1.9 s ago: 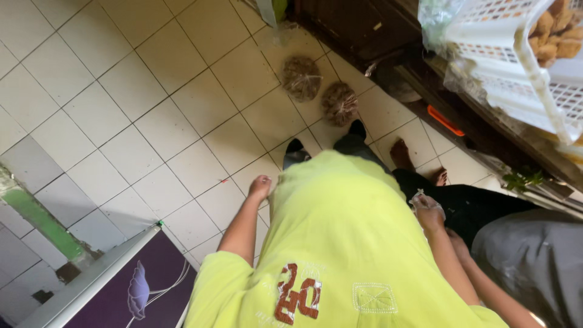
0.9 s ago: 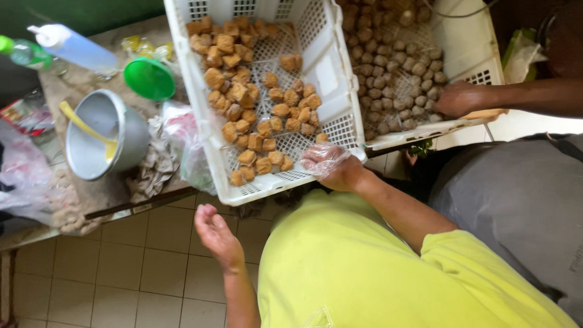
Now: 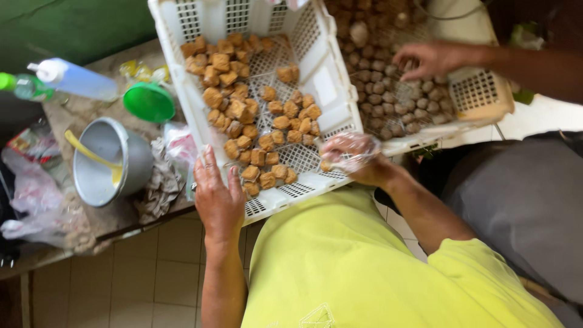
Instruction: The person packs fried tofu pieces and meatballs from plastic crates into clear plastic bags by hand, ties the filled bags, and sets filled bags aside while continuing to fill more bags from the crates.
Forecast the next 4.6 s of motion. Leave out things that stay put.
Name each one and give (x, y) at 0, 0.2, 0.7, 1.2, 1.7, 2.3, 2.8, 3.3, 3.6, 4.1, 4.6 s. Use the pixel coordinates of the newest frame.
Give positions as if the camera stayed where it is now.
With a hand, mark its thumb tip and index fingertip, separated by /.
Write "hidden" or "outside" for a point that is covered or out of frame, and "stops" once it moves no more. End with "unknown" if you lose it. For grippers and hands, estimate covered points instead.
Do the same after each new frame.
bundle of pink-printed plastic bags: (293, 3) (293, 3) (293, 3) (293, 3) (293, 3) outside outside outside (281, 49) (276, 129) (283, 126)
left hand: (234, 168)/(207, 146) (229, 168)/(208, 146) (186, 189)/(183, 187) (207, 128)/(201, 122) outside outside (298, 23)/(299, 31) (270, 12)/(273, 21) (268, 71)/(263, 83) (266, 143)/(262, 150) (220, 187)/(218, 193)
right hand: (327, 155)/(326, 153) (338, 137)/(339, 133) (315, 136)/(314, 129) (316, 134)/(318, 128) (317, 134)/(319, 125) (319, 135)/(321, 129) outside outside (320, 78)/(318, 71) (305, 139)/(311, 127) (312, 126)/(303, 120)

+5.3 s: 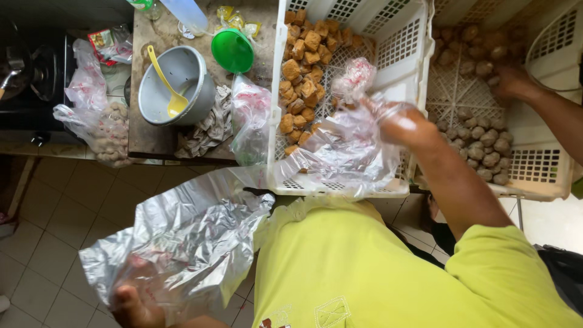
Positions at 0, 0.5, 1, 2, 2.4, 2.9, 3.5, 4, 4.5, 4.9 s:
bundle of pink-printed plastic bags: (353, 132) (367, 105) outside (358, 27) stops
single clear plastic bag with red print: (178, 246) (183, 276) (89, 258) (203, 207) (177, 184) (250, 219) (168, 244) (234, 217) (244, 223) (214, 234)
left hand: (100, 295)/(126, 265) (98, 312)/(118, 282) (112, 289)/(128, 263) (207, 230)/(204, 228) (233, 231)/(218, 220) (189, 245)/(198, 210) (165, 279)/(166, 272) (223, 239)/(214, 254) (223, 231)/(215, 213) (189, 242)/(189, 241)
right hand: (370, 120)/(365, 105) (373, 87)/(365, 70) outside (377, 50)/outside (224, 202)/(214, 184) (275, 170)/(271, 162) (195, 250)/(190, 228) (263, 182)/(259, 187) (254, 218)/(256, 220) (234, 238)/(241, 213)

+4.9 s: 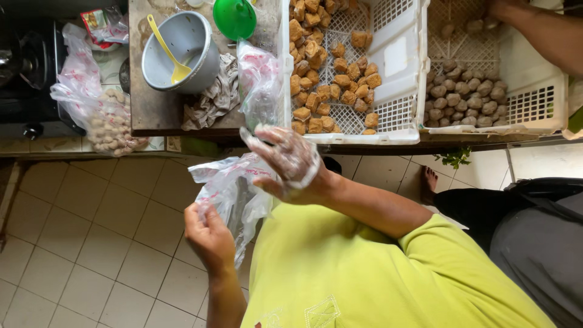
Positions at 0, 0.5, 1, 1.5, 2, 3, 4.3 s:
single clear plastic bag with red print: (232, 196) (238, 191) (246, 179) (250, 176) (239, 180) (267, 181) (273, 180)
left hand: (209, 204)/(208, 204) (204, 206)/(212, 203) (225, 198)/(233, 191) (224, 195)/(237, 205) (215, 190)/(224, 200) (262, 203)/(240, 178) (272, 203)/(247, 173)
right hand: (262, 181)/(267, 152) (257, 211)/(244, 202) (335, 63)/(327, 53) (325, 67)/(325, 67) (287, 91)/(284, 86) (321, 106)/(316, 103) (325, 107)/(325, 109)

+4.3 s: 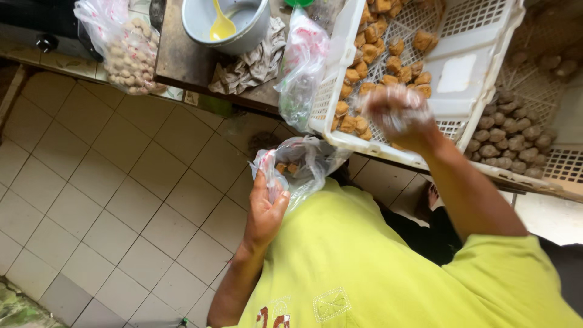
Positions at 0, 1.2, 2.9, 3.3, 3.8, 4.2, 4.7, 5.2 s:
fried tofu piece: hidden hidden hidden (372, 17) (293, 167) hidden hidden hidden
fried tofu piece: hidden hidden hidden hidden hidden hidden (400, 1) (309, 165)
left hand: (287, 194)/(269, 156) (289, 195)/(271, 154) (293, 194)/(270, 154) (293, 191)/(268, 154) (300, 198)/(278, 154) (295, 197)/(271, 155) (295, 196)/(272, 155) (291, 199)/(268, 152)
right hand: (368, 109)/(367, 109) (322, 193)/(308, 179) (370, 47)/(370, 43) (363, 22)/(366, 6) (305, 191)/(288, 164) (387, 14)/(390, 0) (400, 9)/(404, 1) (326, 166)/(313, 156)

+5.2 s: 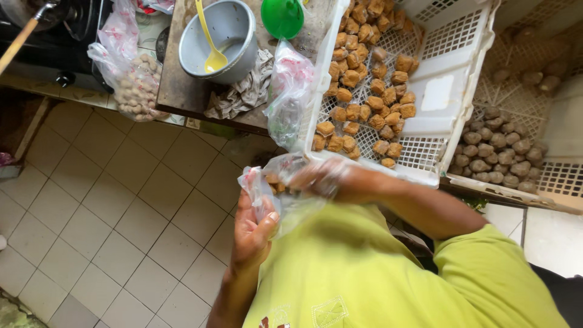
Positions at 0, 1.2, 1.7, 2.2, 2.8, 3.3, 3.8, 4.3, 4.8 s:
fried tofu piece: hidden hidden hidden (352, 61) (292, 190) hidden hidden hidden hidden
fried tofu piece: hidden hidden hidden hidden (337, 70) (337, 65) (347, 78) (369, 91) (368, 95)
left hand: (276, 218)/(254, 174) (289, 217)/(267, 176) (279, 220)/(256, 180) (284, 216)/(260, 179) (290, 224)/(273, 179) (281, 219)/(257, 181) (281, 215)/(257, 179) (283, 218)/(265, 176) (285, 217)/(266, 177)
right hand: (309, 186)/(297, 176) (349, 145)/(336, 134) (359, 67)/(358, 58) (368, 68)/(358, 59) (299, 210)/(288, 194) (329, 81)/(332, 69) (359, 76)/(349, 68) (385, 78)/(361, 90) (380, 77)/(362, 84)

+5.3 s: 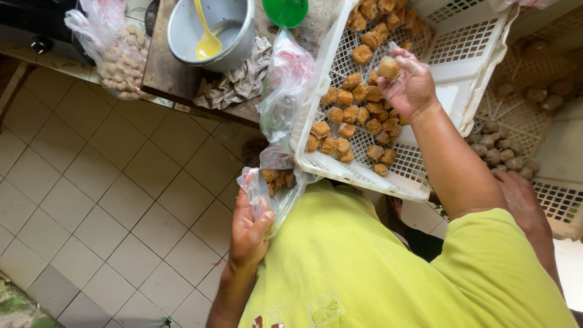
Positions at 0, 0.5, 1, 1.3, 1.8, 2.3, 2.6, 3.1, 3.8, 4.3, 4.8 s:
single clear plastic bag with red print: (276, 185) (277, 181) (274, 195) (282, 191) (281, 191) (276, 197) (284, 194) (287, 195) (291, 196) stops
fried tofu piece: (388, 68) (399, 113) hidden hidden hidden hidden hidden hidden hidden hidden hidden
fried tofu piece: hidden hidden hidden hidden hidden hidden (312, 141) (307, 199) hidden hidden hidden
fried tofu piece: hidden hidden hidden hidden hidden hidden hidden (353, 88) (363, 78) (278, 209) hidden
fried tofu piece: hidden hidden hidden hidden hidden hidden hidden (344, 102) (344, 102) (344, 102) (356, 110)
left hand: (272, 216)/(252, 175) (275, 212)/(257, 168) (263, 230)/(252, 181) (272, 220)/(259, 175) (274, 220)/(257, 177) (270, 230)/(258, 183) (276, 227)/(262, 180) (286, 230)/(272, 182) (282, 230)/(266, 182) (278, 234)/(262, 184) (282, 232)/(267, 183)
right hand: (399, 55)/(395, 52) (420, 105)/(383, 96) (283, 208)/(274, 186) (334, 120)/(332, 110) (336, 106)/(335, 99) (312, 181)/(309, 173) (318, 145)/(307, 130) (315, 208)/(302, 192) (365, 88)/(359, 84) (333, 135)/(329, 129) (356, 116)/(345, 105)

